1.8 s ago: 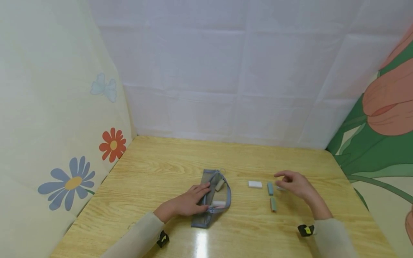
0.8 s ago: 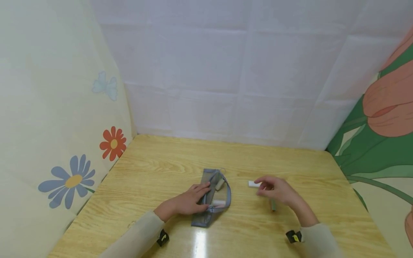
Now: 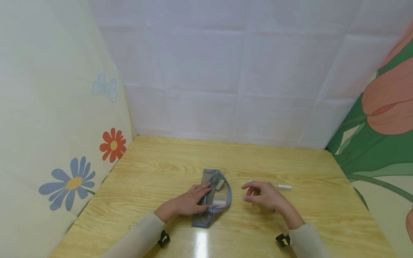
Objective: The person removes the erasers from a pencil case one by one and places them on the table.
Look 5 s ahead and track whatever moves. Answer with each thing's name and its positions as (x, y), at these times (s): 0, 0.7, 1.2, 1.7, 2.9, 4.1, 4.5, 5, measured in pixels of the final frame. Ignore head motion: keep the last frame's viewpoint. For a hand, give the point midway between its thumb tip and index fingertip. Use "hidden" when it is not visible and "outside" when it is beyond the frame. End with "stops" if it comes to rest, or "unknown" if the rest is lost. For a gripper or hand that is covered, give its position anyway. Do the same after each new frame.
off-white eraser: (219, 204) (219, 204) (219, 204) (219, 204) (219, 204) (220, 203) (222, 199) (227, 196)
right hand: (236, 194) (228, 196) (223, 198) (218, 199) (218, 203) (218, 202) (220, 200) (226, 197)

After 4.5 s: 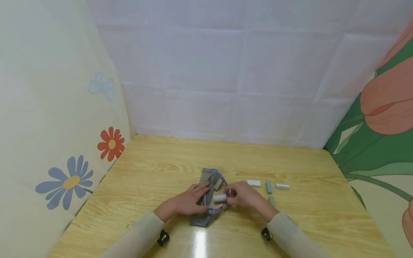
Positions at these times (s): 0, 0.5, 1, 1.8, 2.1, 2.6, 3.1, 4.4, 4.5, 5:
off-white eraser: (220, 198) (226, 195) (232, 193) (247, 189) (255, 187) (263, 186) (268, 188) (280, 190) stops
right hand: (218, 199) (225, 196) (231, 194) (245, 190) (253, 189) (262, 189) (267, 191) (278, 193) stops

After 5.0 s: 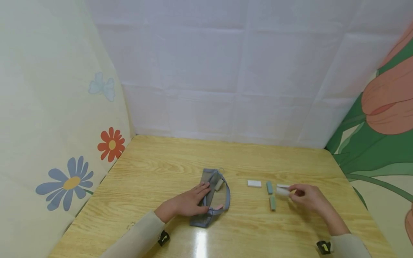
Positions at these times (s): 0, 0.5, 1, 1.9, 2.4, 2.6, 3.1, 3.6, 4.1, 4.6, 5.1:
right hand: (282, 194) (283, 195) (284, 195) (285, 194) (281, 190) (279, 190) (270, 187) (264, 186) (256, 185) (250, 187) (243, 189)

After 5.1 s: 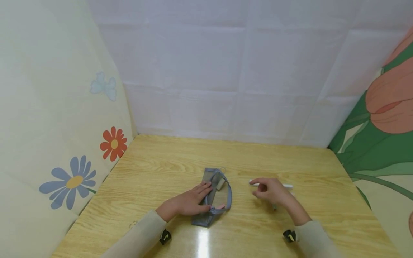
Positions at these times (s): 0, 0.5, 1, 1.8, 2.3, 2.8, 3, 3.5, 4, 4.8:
right hand: (245, 188) (238, 191) (233, 192) (225, 196) (222, 199) (218, 200) (217, 202) (215, 204) (215, 206) (216, 209)

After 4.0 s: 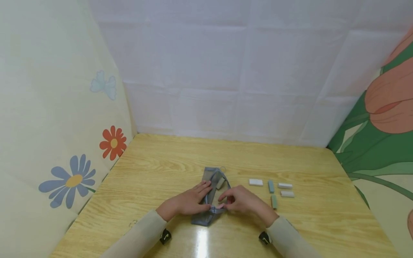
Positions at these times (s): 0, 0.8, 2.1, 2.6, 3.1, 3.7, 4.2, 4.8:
pink eraser: (220, 206) (222, 205) (228, 196) (237, 194) (243, 194) (249, 193) (252, 191) (255, 190)
right hand: (215, 205) (216, 208) (222, 200) (230, 197) (237, 197) (242, 197) (246, 194) (250, 192)

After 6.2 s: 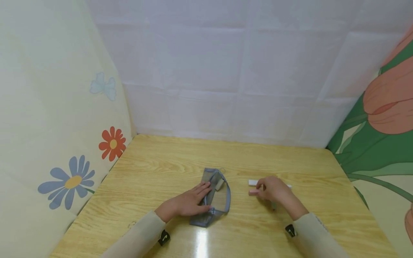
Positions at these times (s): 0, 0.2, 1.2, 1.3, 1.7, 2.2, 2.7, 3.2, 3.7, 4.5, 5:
grey-beige eraser: (219, 184) (219, 184) (219, 184) (219, 184) (219, 184) (219, 184) (219, 185) (219, 184) (221, 185) (229, 187) (241, 188)
right hand: (247, 192) (245, 191) (223, 196) (221, 197) (215, 193) (214, 186) (214, 182) (214, 181) (216, 183) (226, 188) (237, 188)

